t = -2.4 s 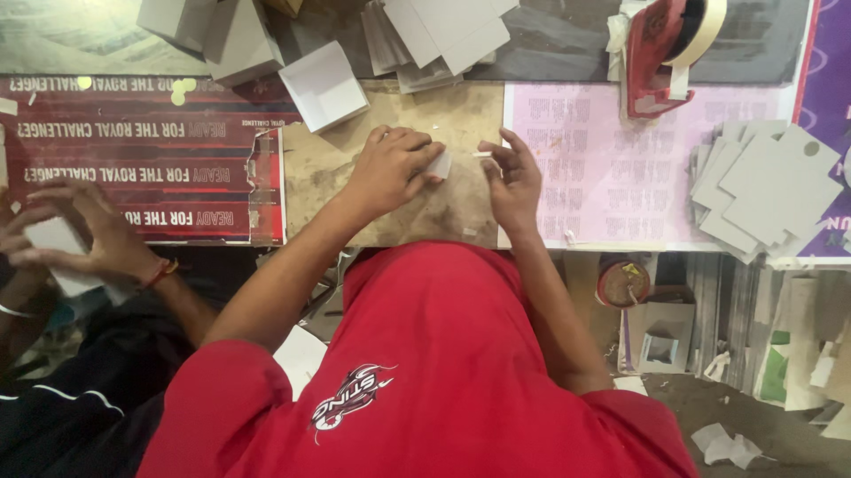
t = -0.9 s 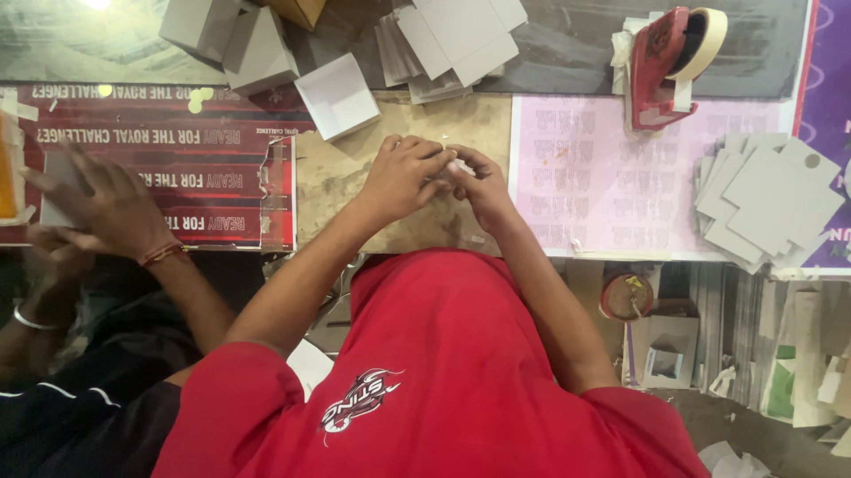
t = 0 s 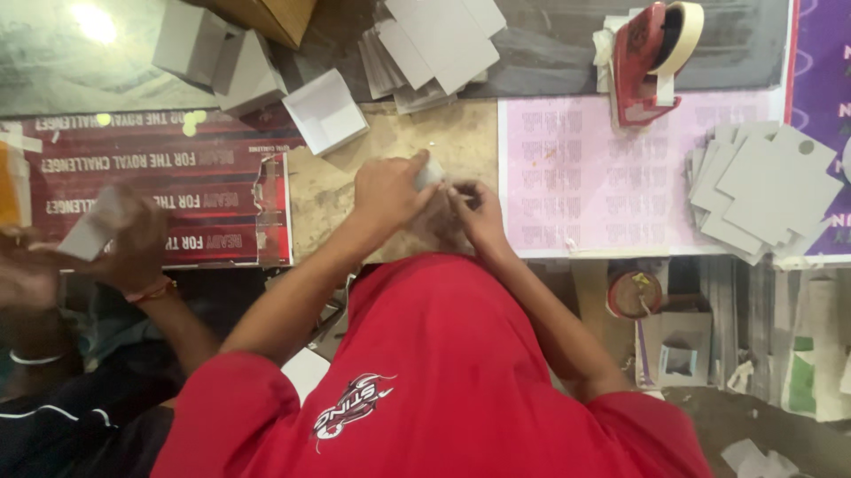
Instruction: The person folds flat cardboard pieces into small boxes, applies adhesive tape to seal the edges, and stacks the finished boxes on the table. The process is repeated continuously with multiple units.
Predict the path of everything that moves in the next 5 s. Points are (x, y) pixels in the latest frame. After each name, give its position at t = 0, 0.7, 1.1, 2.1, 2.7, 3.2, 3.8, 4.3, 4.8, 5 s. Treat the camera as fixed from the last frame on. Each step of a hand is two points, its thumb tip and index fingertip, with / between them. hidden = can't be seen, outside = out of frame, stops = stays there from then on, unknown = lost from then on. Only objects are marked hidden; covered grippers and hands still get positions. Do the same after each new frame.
left hand: (438, 186)/(426, 154) (435, 187)/(426, 180) (436, 175)/(425, 175) (440, 172)/(427, 176) stops
right hand: (446, 192)/(448, 183) (438, 196)/(440, 182) (438, 185)/(439, 174) (666, 74)/(666, 84) (674, 87)/(669, 85) (659, 106)/(649, 112) (676, 113)/(731, 92) (669, 82)/(713, 64) (658, 118)/(691, 113) (669, 136)/(697, 119)

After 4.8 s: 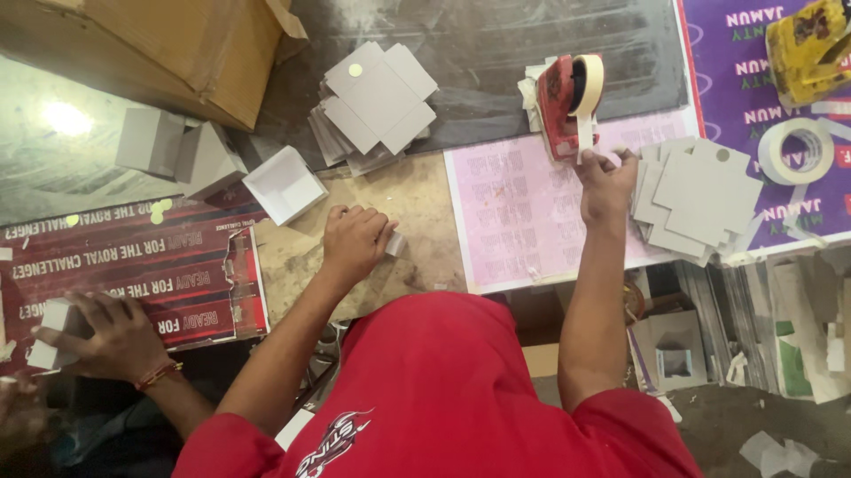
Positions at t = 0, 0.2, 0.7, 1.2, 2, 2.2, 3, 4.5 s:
right hand: (586, 149)/(614, 141) (602, 162)/(621, 145) (593, 151)/(619, 155) (599, 149)/(635, 142) (507, 221)/(547, 193) (418, 245)/(442, 190) (405, 245)/(405, 189) (396, 239)/(411, 217)

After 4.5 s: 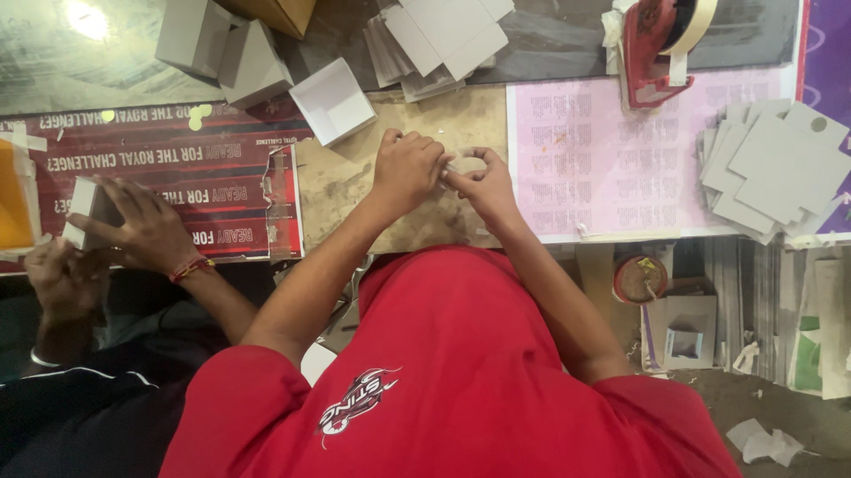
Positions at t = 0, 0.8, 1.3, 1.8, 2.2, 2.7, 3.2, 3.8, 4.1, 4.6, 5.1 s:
small grey cardboard box: (437, 173) (441, 174) (441, 155) stops
left hand: (447, 155)/(437, 160) (451, 161)/(437, 164) (452, 182)/(438, 171) (441, 175)/(443, 144) (439, 166)/(448, 140) (438, 168)/(454, 140) (449, 173)/(453, 142) stops
right hand: (447, 174)/(463, 154) (454, 185)/(477, 159) (473, 164)/(497, 151) (454, 178)/(479, 125) (461, 170)/(488, 128) (460, 170)/(480, 131) (465, 171)/(484, 129) (473, 152)/(494, 108) (462, 159)/(479, 114) (450, 155)/(452, 145) (463, 160)/(461, 149)

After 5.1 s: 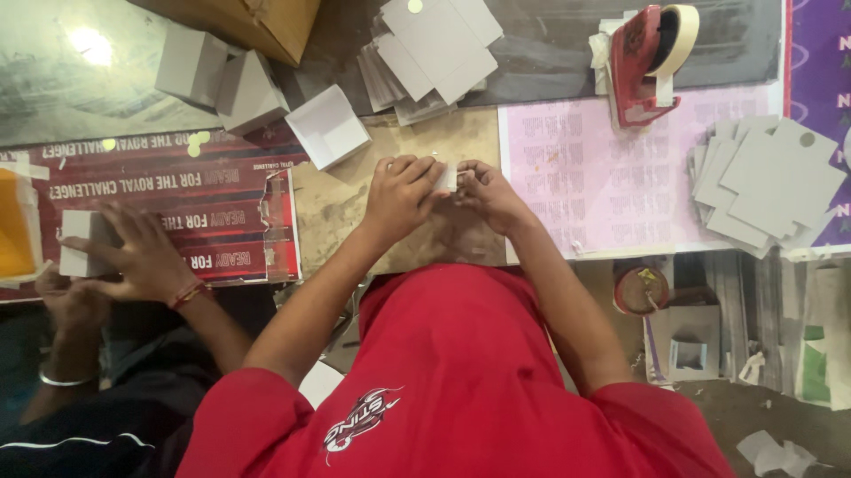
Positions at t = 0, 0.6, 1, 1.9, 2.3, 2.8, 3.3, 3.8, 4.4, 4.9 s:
small grey cardboard box: (440, 179) (435, 179) (443, 186) (597, 315) (567, 271) hidden hidden hidden hidden hidden
grey cardboard box blank with round sticker: (439, 41) (439, 41) (439, 41) (439, 41) (440, 37) (459, 79) (443, 132) stops
left hand: (445, 195)/(440, 166) (439, 194)/(440, 157) (421, 217)/(408, 161) (447, 167)/(446, 153) (455, 94)/(458, 52) (453, 113)/(461, 102) (518, 179)/(539, 137) (636, 56)/(688, 33) (631, 56)/(701, 20) (628, 57)/(698, 16)
right hand: (457, 181)/(455, 170) (446, 174)/(456, 167) (481, 166)/(475, 158) (617, 330)/(627, 316) (571, 295)/(591, 276) (627, 165)/(650, 146) (679, 68)/(653, 79) (661, 106)/(649, 104) (692, 138)/(693, 141) (664, 87)/(694, 76)

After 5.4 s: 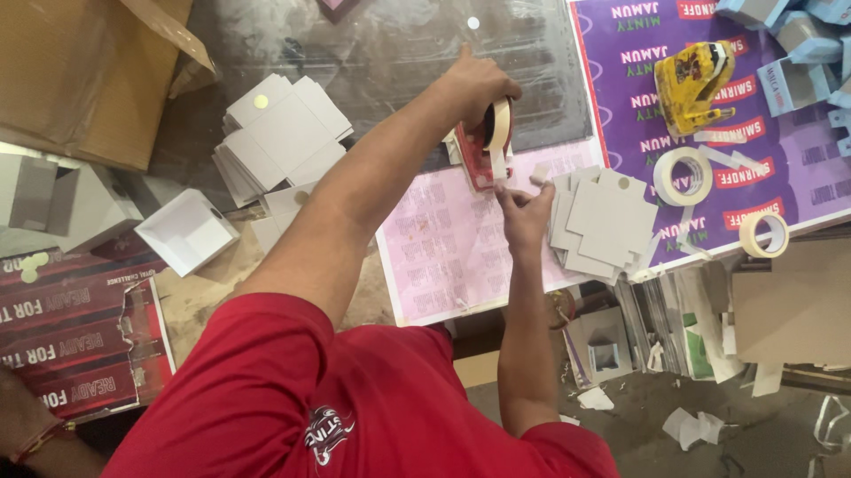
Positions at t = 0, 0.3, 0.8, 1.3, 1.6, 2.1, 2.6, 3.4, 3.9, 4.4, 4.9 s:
grey cardboard box blank with round sticker: (298, 216) (298, 216) (298, 216) (307, 282) (304, 293) (265, 309) (313, 294) (310, 281) (310, 279) (297, 284) (307, 277)
left hand: (464, 132)/(513, 101) (472, 130)/(511, 104) (350, 215)/(341, 189) (313, 287)/(273, 233) (305, 277)/(266, 240) (267, 301)/(221, 259) (300, 284)/(300, 282) (317, 279)/(313, 251) (324, 284)/(321, 249) (277, 282)/(262, 243) (288, 282)/(242, 247)
right hand: (499, 188)/(530, 179) (521, 200)/(581, 189) (435, 268)/(492, 245) (339, 287)/(376, 223) (330, 292)/(351, 223) (307, 321)/(310, 265) (344, 269)/(333, 243) (306, 282)/(340, 219) (308, 284)/(338, 217) (314, 271)/(334, 218) (326, 260)/(321, 226)

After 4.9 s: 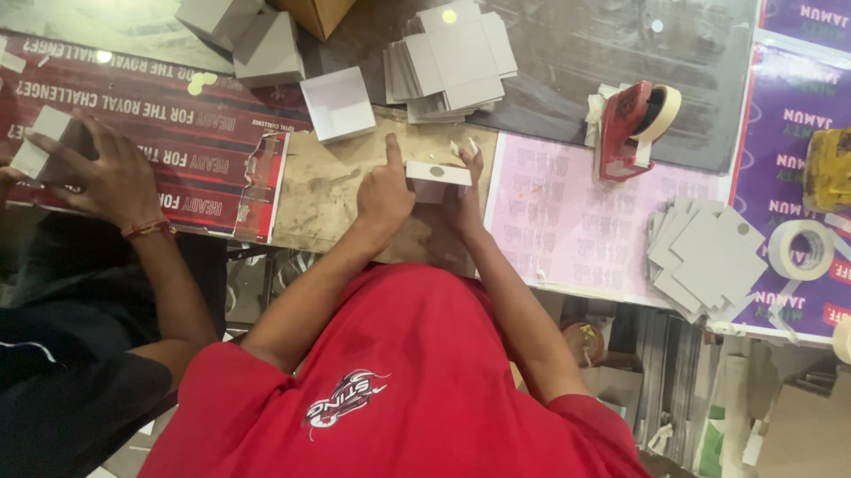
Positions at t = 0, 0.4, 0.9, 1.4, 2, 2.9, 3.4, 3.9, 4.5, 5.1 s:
grey cardboard box blank with round sticker: (435, 179) (429, 179) (431, 174) (425, 160) (442, 173) (445, 189) stops
left hand: (407, 182)/(385, 133) (396, 173)/(393, 145) (417, 179)/(397, 137) (400, 162)/(401, 148) (441, 195)/(446, 156) (453, 203)/(453, 173) (451, 204)/(453, 174) (453, 203)/(452, 175) (450, 202)/(451, 174) (445, 202)/(445, 174)
right hand: (440, 181)/(456, 145) (441, 181)/(466, 139) (452, 180)/(464, 142) (455, 168)/(506, 120) (406, 198)/(464, 139) (434, 208)/(475, 167) (473, 194)/(516, 159) (459, 188)/(488, 123) (455, 189)/(458, 170) (466, 196)/(461, 199)

